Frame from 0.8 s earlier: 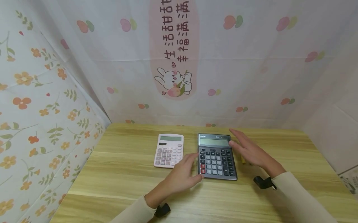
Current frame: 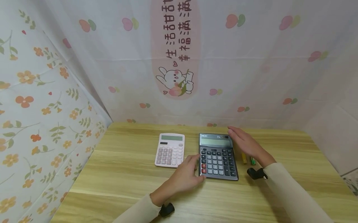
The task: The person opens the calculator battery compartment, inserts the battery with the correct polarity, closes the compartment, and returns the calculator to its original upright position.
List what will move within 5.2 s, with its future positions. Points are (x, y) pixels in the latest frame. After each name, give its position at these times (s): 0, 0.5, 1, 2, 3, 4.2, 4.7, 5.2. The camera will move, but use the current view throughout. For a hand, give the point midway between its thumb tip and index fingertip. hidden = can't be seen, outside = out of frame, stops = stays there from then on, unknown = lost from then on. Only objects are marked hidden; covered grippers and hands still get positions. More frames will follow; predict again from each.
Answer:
large dark gray calculator: (218, 157) (218, 157) (218, 157) (218, 156) (218, 157) (216, 155) (213, 152) (213, 149)
right hand: (231, 129) (230, 129) (229, 132) (230, 137) stops

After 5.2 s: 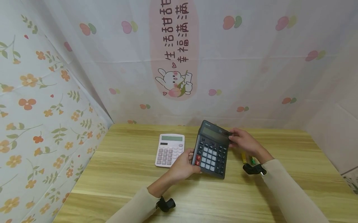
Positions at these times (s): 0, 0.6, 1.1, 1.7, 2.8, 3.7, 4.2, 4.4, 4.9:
large dark gray calculator: (212, 149) (209, 146) (209, 145) (212, 144) (215, 151) (214, 154) (214, 156) stops
left hand: (202, 161) (199, 156) (200, 154) (202, 153) (200, 160) (198, 162) (198, 164) (200, 165) (201, 162)
right hand: (230, 137) (228, 136) (230, 133) (230, 130) (229, 140) (231, 145) (232, 146) (232, 146) (232, 149)

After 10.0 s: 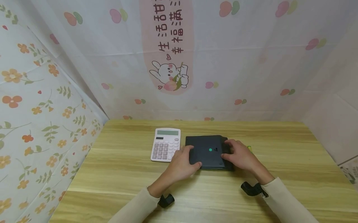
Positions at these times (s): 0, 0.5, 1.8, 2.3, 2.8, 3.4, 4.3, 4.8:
right hand: (226, 149) (224, 143) (217, 142) (218, 141) (218, 141) (218, 143) (220, 151) (218, 149)

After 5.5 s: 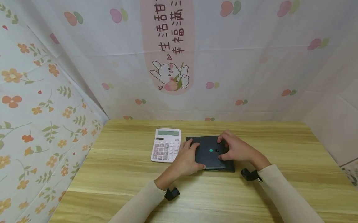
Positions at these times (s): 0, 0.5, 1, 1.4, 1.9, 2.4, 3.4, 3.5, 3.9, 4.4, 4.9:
small black battery cover: (221, 148) (221, 148) (222, 148) (222, 148) (222, 148) (222, 148) (224, 147) (225, 147) (228, 146) (235, 143) (244, 143)
right hand: (220, 151) (220, 151) (220, 151) (221, 150) (222, 151) (221, 151) (224, 149) (224, 149) (228, 147) (235, 145) (245, 144)

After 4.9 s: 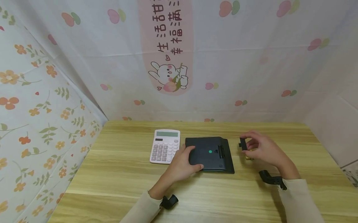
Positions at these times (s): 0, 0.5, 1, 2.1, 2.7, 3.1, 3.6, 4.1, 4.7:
small black battery cover: (243, 144) (256, 145) (264, 148) (266, 150) stops
right hand: (244, 145) (256, 146) (265, 150) (267, 153) (268, 154) (269, 154) (270, 153) (268, 147) (257, 148)

